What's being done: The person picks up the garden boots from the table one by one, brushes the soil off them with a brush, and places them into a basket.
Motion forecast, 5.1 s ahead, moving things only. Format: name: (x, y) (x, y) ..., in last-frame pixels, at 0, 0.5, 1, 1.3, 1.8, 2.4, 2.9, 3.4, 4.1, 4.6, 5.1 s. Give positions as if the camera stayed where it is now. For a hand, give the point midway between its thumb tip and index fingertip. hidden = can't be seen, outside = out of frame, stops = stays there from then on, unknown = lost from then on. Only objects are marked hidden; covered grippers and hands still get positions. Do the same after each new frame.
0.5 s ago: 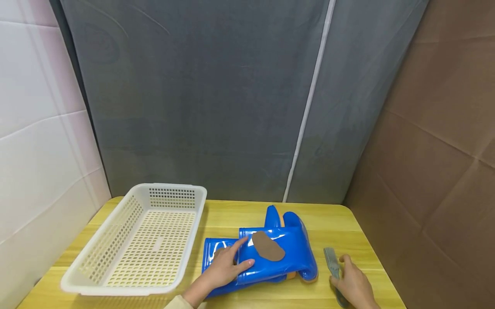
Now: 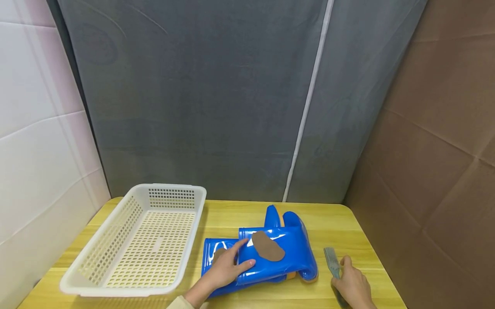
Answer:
blue rubber boot: (282, 251) (281, 250) (282, 247) (284, 247) (284, 249) (284, 251) (287, 254) (290, 257) stops
gray scrub brush: (336, 276) (336, 274) (334, 270) (335, 263) (335, 247) (333, 239) (330, 233) (325, 231) (312, 233) (306, 239) (305, 249)
brown soil patch: (268, 246) (268, 245) (272, 241) (274, 241) (276, 243) (278, 245) (282, 248) (284, 252) stops
left hand: (241, 247) (240, 243) (243, 241) (246, 239) (249, 242) (251, 244) (254, 250) (256, 253) stops
right hand: (326, 271) (325, 273) (322, 268) (324, 261) (324, 248) (321, 238) (319, 232) (312, 230) (301, 232) (295, 236) (294, 247)

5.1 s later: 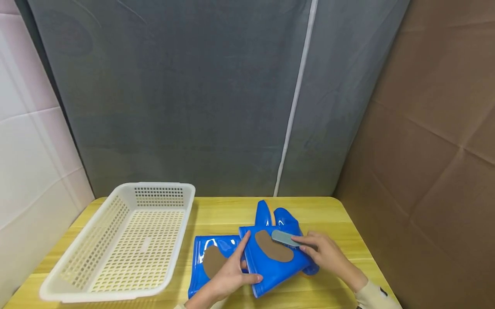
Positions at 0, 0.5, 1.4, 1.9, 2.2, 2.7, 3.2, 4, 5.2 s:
gray scrub brush: (295, 243) (296, 248) (297, 246) (296, 237) (294, 244) (294, 254) (295, 246) (287, 229) (290, 245)
right hand: (285, 241) (284, 247) (286, 244) (285, 235) (283, 242) (283, 252) (284, 245) (274, 225) (279, 241)

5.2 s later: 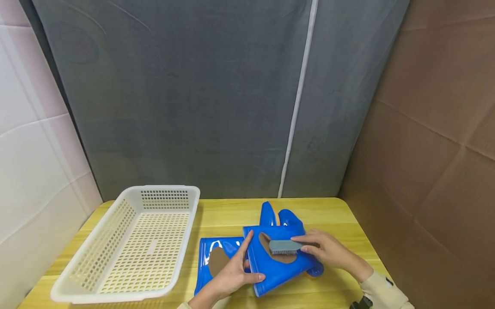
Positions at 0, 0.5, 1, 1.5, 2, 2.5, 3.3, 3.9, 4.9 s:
gray scrub brush: (295, 246) (290, 228) (287, 233) (295, 247) (292, 239) (283, 226) (291, 250) (289, 237) (292, 251)
right hand: (284, 243) (278, 225) (275, 229) (282, 244) (280, 236) (272, 223) (279, 246) (278, 234) (281, 247)

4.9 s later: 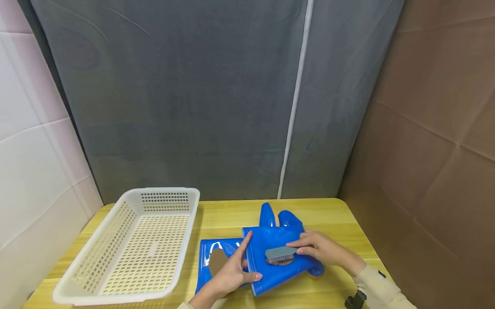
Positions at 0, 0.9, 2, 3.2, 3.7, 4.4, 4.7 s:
blue rubber boot: (282, 252) (283, 252) (283, 251) (281, 250) (283, 249) (289, 243) (296, 237)
gray scrub brush: (292, 251) (291, 242) (297, 257) (308, 280) (315, 297) (321, 295) (322, 295)
brown soil patch: (280, 261) (280, 257) (281, 268) (276, 284) (273, 300) stops
left hand: (247, 250) (247, 250) (247, 247) (243, 248) (244, 246) (257, 227) (277, 212)
right hand: (280, 247) (280, 237) (286, 253) (297, 275) (305, 292) (309, 290) (311, 290)

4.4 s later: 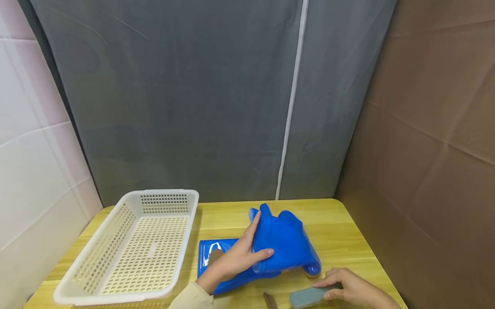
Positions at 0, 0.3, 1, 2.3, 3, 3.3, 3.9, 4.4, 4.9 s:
blue rubber boot: (286, 243) (293, 237) (306, 235) (313, 235) (316, 234) (316, 233) (314, 233) (316, 232) (310, 233)
gray scrub brush: (317, 294) (319, 294) (319, 290) (315, 280) (316, 282) (317, 284) stops
left hand: (255, 228) (274, 213) (311, 188) (334, 184) (338, 183) (334, 188) (333, 188) (348, 210) (332, 221)
right hand: (306, 289) (308, 289) (308, 285) (304, 275) (306, 276) (307, 279) stops

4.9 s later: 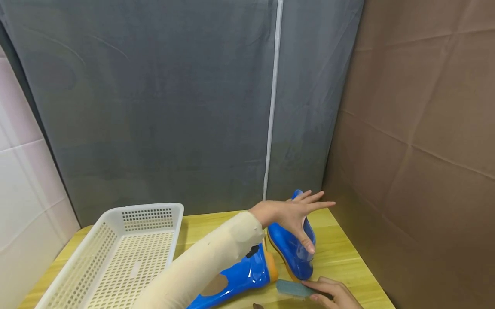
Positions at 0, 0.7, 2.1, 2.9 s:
blue rubber boot: (295, 238) (298, 238) (308, 234) (323, 225)
gray scrub brush: (305, 290) (304, 290) (309, 293) (315, 297)
left hand: (315, 224) (323, 232) (323, 211) (335, 193)
right hand: (296, 286) (296, 285) (300, 288) (306, 290)

